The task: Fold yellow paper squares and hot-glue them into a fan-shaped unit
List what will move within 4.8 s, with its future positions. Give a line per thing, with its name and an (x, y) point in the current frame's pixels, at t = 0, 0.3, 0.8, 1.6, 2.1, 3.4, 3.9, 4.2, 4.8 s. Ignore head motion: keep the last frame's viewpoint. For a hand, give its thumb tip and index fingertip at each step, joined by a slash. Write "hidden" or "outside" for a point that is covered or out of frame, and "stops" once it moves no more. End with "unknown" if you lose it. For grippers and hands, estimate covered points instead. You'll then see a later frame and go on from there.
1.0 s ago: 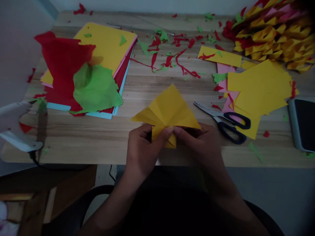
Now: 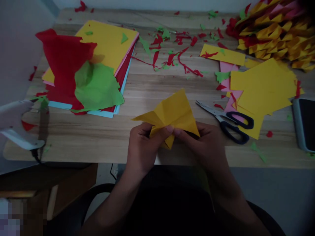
folded yellow paper piece: (170, 118) (163, 111) (156, 119) (154, 121) (156, 118) (157, 117) (176, 120) stops
left hand: (173, 126)/(170, 127) (170, 121)/(168, 123) (171, 122)/(166, 118) (172, 122)/(167, 120) (165, 117)/(159, 115) (164, 118)/(162, 118) (161, 128)/(158, 127) (162, 129)/(162, 129) (168, 131)/(165, 133)
right hand: (171, 133)/(172, 133) (170, 131)/(171, 129) (171, 126)/(171, 127) (171, 127)/(171, 129) (172, 125)/(169, 127) (165, 133)/(165, 129) (161, 128)/(161, 121) (163, 127)/(162, 122) (165, 131)/(170, 120)

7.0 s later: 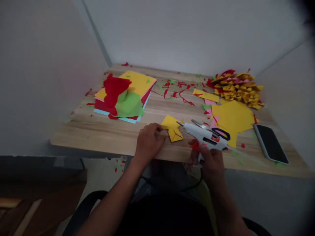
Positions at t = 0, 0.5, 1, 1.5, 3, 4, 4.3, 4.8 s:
folded yellow paper piece: (172, 127) (175, 129) (175, 129) (174, 129) (174, 130) (174, 131) (178, 132) (179, 133)
white hot glue gun: (206, 137) (191, 131) (189, 127) (190, 127) hidden (192, 127) (187, 128) (190, 130)
left hand: (164, 134)/(161, 131) (172, 136)/(165, 130) (170, 137)/(166, 129) (168, 137)/(166, 126) (169, 136)/(166, 129) (172, 141)/(172, 140) (173, 137)/(172, 137) (173, 137)/(173, 139)
right hand: (200, 141)/(191, 143) (187, 138)/(189, 146) (186, 136)/(189, 144) (185, 136)/(194, 147) unknown

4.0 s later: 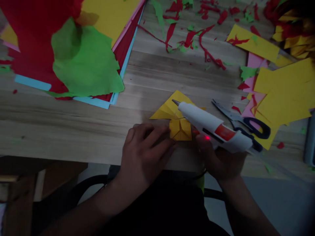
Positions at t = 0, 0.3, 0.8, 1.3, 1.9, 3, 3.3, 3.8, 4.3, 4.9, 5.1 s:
folded yellow paper piece: (176, 118) (181, 121) (182, 121) (182, 121) (183, 119) (179, 119) stops
white hot glue gun: (216, 129) (204, 127) (209, 132) (208, 136) (204, 133) (247, 173) (239, 161) (234, 153) stops
left hand: (172, 144)/(173, 143) (175, 137)/(173, 138) (175, 137)/(174, 139) (174, 137)/(175, 140) (172, 137)/(173, 138) (179, 138)/(183, 135) stops
right hand: (194, 137)/(195, 132) (190, 136)/(189, 130) (192, 140)/(194, 133) (190, 144)/(190, 132) (190, 140)/(192, 132) (228, 174)/(226, 174) (220, 166)/(223, 173) (217, 158)/(215, 165) (216, 161)/(211, 159) (229, 155)/(216, 163) (227, 160)/(215, 162)

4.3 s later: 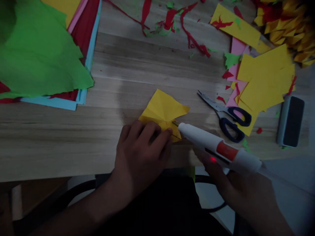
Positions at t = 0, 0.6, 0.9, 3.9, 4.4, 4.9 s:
right hand: (203, 157)/(198, 154) (215, 152)/(203, 159) (214, 157)/(202, 158) unknown

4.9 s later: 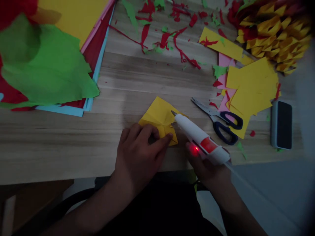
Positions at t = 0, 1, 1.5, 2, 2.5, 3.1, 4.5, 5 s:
folded yellow paper piece: (161, 120) (161, 133) (161, 133) (161, 133) (168, 130) (166, 139) (171, 143) (182, 141)

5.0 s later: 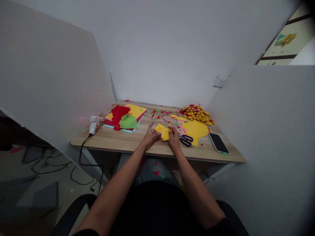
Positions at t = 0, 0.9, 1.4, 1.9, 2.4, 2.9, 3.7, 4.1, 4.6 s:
left hand: (161, 132)/(154, 122) (161, 131)/(161, 130) (160, 131)/(160, 129) (159, 130)/(159, 126) (161, 134)/(151, 121) (159, 131)/(156, 124) (158, 129)/(158, 126) stops
right hand: (168, 129)/(168, 126) (162, 132)/(163, 130) (162, 132)/(163, 130) (162, 132)/(163, 130) (163, 131)/(164, 130) (163, 131)/(164, 129) (164, 130)/(165, 128) (162, 132)/(162, 130) (162, 133)/(162, 131)

